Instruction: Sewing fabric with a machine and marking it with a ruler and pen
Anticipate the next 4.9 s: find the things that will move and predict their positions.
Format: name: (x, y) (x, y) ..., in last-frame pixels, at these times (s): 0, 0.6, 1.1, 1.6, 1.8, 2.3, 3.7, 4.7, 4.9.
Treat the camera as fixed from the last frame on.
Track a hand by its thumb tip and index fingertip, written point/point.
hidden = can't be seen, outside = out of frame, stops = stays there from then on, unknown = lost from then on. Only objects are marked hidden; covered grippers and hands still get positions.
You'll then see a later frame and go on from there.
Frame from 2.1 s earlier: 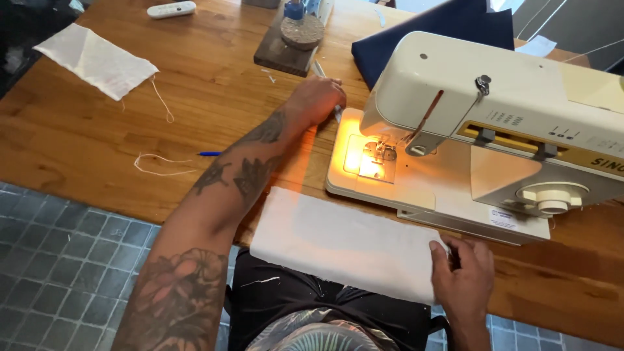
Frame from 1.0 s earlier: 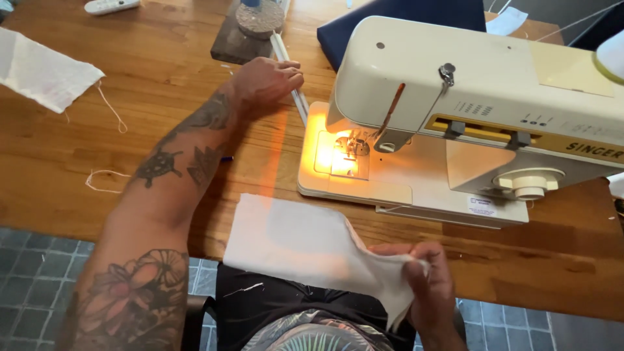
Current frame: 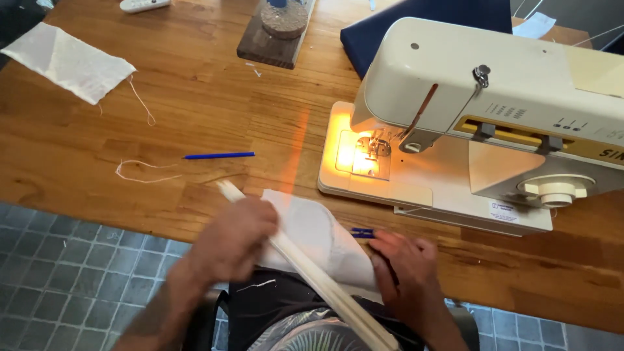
long white fabric strip: (317, 242) (320, 239) (324, 241) (335, 240) (344, 246) (353, 243) (357, 244) (344, 242) (344, 242)
white ruler: (304, 265) (304, 266) (301, 263) (297, 263) (298, 265) (299, 259) (418, 259) (357, 229) (356, 228)
blue thread snips: (365, 233) (449, 234) stops
left hand: (261, 236)/(271, 240) (282, 252)/(287, 247) (280, 250)/(287, 246) (283, 249)/(290, 244) (282, 251)/(288, 249) (280, 250)/(287, 244) (299, 239)/(301, 204) (215, 168)/(211, 146) (210, 161)/(213, 153)
right hand: (376, 259)/(371, 244) (354, 302)/(378, 305) (395, 279)/(397, 280) (377, 293)/(381, 262) (429, 259)/(423, 250) (404, 280)/(409, 247) (428, 269)/(421, 248) (369, 238)/(362, 222) (364, 235)/(360, 223)

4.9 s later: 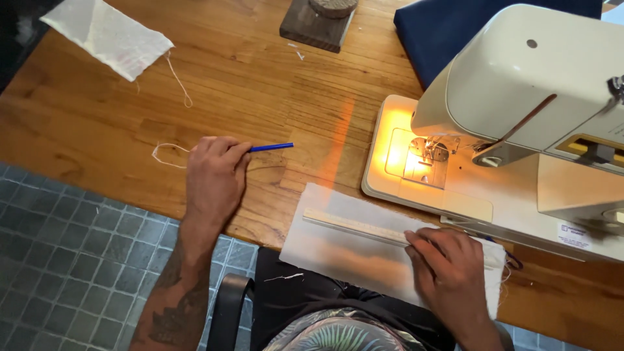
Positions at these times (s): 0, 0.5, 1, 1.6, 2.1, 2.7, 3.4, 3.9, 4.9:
white ruler: (400, 239) (397, 240) (393, 240) (369, 236) (376, 237) (380, 243) (374, 257) stops
blue pen: (259, 148) (376, 276) (445, 266) (443, 274) (475, 278) (479, 280) (482, 299) stops
left hand: (249, 153)/(252, 145) (341, 258)/(345, 252) (369, 294)/(369, 258) (311, 228)/(308, 215) (308, 220)/(305, 206) (309, 225)/(309, 215) (305, 247)/(304, 239) (307, 253)/(304, 240) (306, 247)/(301, 240)
right hand: (409, 248)/(406, 235) (375, 313)/(388, 257) (427, 263)/(425, 253) (422, 260)/(424, 258) (450, 271)/(455, 263) (452, 270)/(458, 264) (451, 282)/(455, 276) (453, 287)/(460, 286) (455, 288)/(459, 286)

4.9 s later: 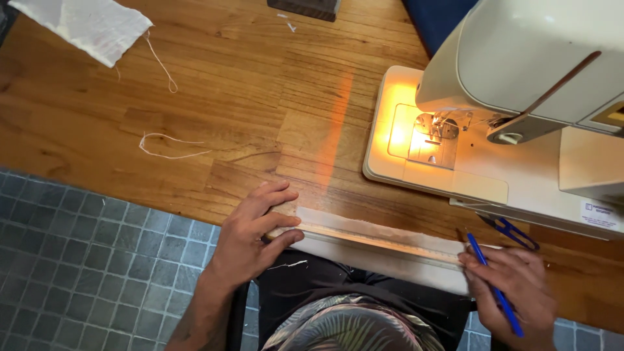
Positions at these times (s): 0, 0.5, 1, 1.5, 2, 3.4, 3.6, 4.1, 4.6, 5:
white ruler: (376, 243) (384, 245) (359, 239) (366, 240) (365, 239) (420, 252) (419, 252) (371, 240) (381, 242) (381, 241)
blue pen: (493, 284) (510, 296) (382, 217) (390, 218) (389, 220) (337, 210) (337, 209) (390, 205) (455, 239) (454, 242)
right hand: (462, 269)/(466, 267) (493, 284)/(490, 255) (361, 227)/(361, 223) (370, 225)/(369, 221) (366, 225)/(369, 224) (317, 216)/(319, 212) (317, 217)/(320, 214) (366, 204)/(364, 202) (431, 236)/(428, 237) (430, 242)/(428, 241)

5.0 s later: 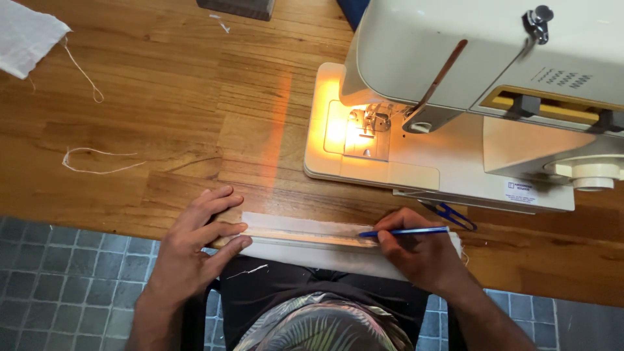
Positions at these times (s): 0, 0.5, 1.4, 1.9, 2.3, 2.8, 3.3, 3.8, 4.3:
blue pen: (404, 232) (397, 234) (466, 242) (467, 243) (470, 254) (459, 252) (454, 247) stops
right hand: (381, 235)/(380, 234) (378, 239)/(377, 237) (439, 237)/(438, 236) (442, 243)/(442, 240) (443, 250)/(444, 248) (433, 248)/(440, 250) (428, 245)/(431, 242) stops

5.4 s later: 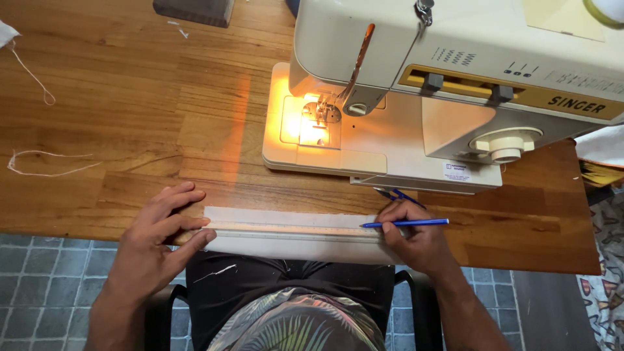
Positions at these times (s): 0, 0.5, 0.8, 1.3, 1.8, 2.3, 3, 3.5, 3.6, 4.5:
white ruler: (293, 231) (293, 232) (292, 231) (290, 229) (293, 225) (342, 203) (402, 193) (417, 187) (423, 186) (406, 214)
blue pen: (405, 223) (405, 224) (404, 223) (417, 218) (447, 223) (467, 248) (509, 249) (509, 247) (508, 246) (453, 220)
left hand: (212, 233)/(209, 223) (210, 234)/(208, 224) (210, 234)/(207, 223) (211, 233)/(208, 223) (207, 230)/(207, 221) (267, 244)/(257, 236) (320, 234)/(312, 224) (319, 232)/(314, 223) stops
right hand: (385, 223)/(384, 226) (385, 224)/(385, 225) (384, 224)/(384, 226) (398, 221)/(398, 221) (427, 221)/(427, 223) (434, 247)/(441, 240) (470, 244)/(481, 237) (468, 242)/(481, 239) (467, 242)/(480, 237) (419, 229)/(420, 227)

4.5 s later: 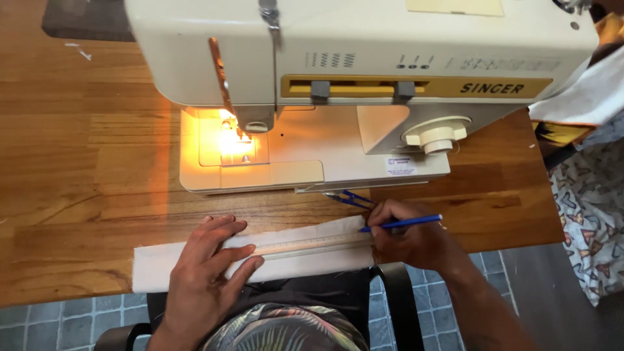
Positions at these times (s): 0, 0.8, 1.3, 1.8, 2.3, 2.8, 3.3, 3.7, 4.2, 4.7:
long white fabric strip: (261, 255) (261, 255) (261, 255) (273, 250) (275, 255) (260, 255) (265, 303) (277, 274) (275, 263) (276, 260)
white ruler: (327, 244) (334, 245) (411, 231) (455, 220) (506, 207) stops
blue pen: (401, 223) (407, 227) (484, 251) (452, 226) (426, 204) (386, 214) (406, 226) stops
left hand: (259, 261)/(255, 248) (259, 260)/(255, 248) (217, 262)/(212, 240) (153, 249)/(149, 236) (154, 256)/(146, 255) (137, 253)/(138, 241) (213, 298)/(203, 259) (198, 220)/(204, 211) (235, 129)/(229, 118) (223, 143)/(226, 143)
right hand: (374, 232)/(375, 230) (377, 232)/(377, 230) (463, 250)/(462, 239) unknown

